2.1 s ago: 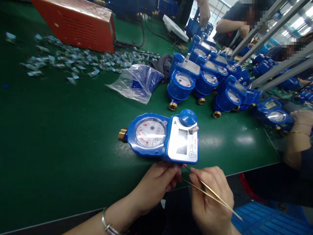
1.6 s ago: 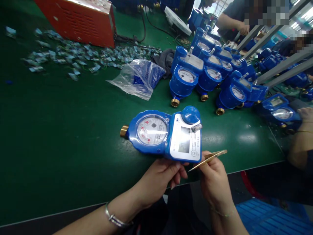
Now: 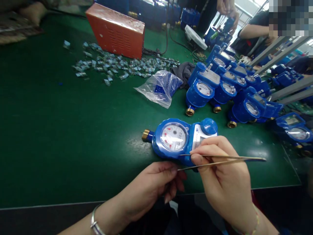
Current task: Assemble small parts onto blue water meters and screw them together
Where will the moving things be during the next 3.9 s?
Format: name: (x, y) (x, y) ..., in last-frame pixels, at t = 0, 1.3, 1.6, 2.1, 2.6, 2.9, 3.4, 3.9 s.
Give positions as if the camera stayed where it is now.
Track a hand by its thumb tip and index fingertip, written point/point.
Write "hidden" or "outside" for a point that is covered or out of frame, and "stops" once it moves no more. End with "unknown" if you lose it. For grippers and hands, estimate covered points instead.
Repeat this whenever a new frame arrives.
blue water meter: (185, 140) (178, 142) (179, 144) (180, 136) (180, 133) (180, 134) (181, 137) (181, 144)
metal tweezers: (223, 161) (206, 158) (205, 146) (205, 131) (207, 130) (207, 130) (206, 136) (208, 142)
left hand: (180, 170)/(184, 179) (180, 168)/(184, 176) (182, 171)/(186, 176) (180, 159)/(187, 167) (179, 159)/(188, 167) (179, 158)/(188, 166) (176, 160)/(186, 168) (139, 165)/(143, 163)
right hand: (197, 157)/(194, 159) (190, 157)/(183, 163) (189, 155)/(185, 159) (190, 141)/(187, 146) (190, 140)/(186, 144) (190, 141)/(188, 145) (189, 146)/(187, 150) (189, 148)/(187, 156)

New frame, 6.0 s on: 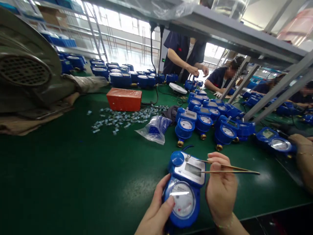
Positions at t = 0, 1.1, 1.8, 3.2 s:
blue water meter: (185, 187) (198, 185) (196, 182) (195, 180)
metal tweezers: (230, 170) (240, 181) (218, 189) (213, 177)
left hand: (175, 198)/(169, 180) (204, 210)/(174, 171) (205, 222)/(173, 171) (192, 203)/(187, 187)
right hand: (212, 166)/(207, 166) (229, 179)/(223, 181) (202, 188)/(199, 190) (201, 183)/(198, 187)

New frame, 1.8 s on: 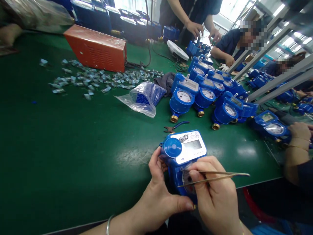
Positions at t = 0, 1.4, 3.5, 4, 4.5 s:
blue water meter: (186, 163) (185, 162) (210, 141) (205, 128) (205, 128)
metal tweezers: (215, 177) (209, 162) (232, 167) hidden hidden
left hand: (192, 207)/(159, 150) (179, 188)/(175, 170) (187, 142)/(192, 125) (174, 150)/(172, 142) (71, 139)/(66, 122)
right hand: (194, 173)/(190, 176) (193, 167)/(189, 171) (219, 155)/(215, 151) unknown

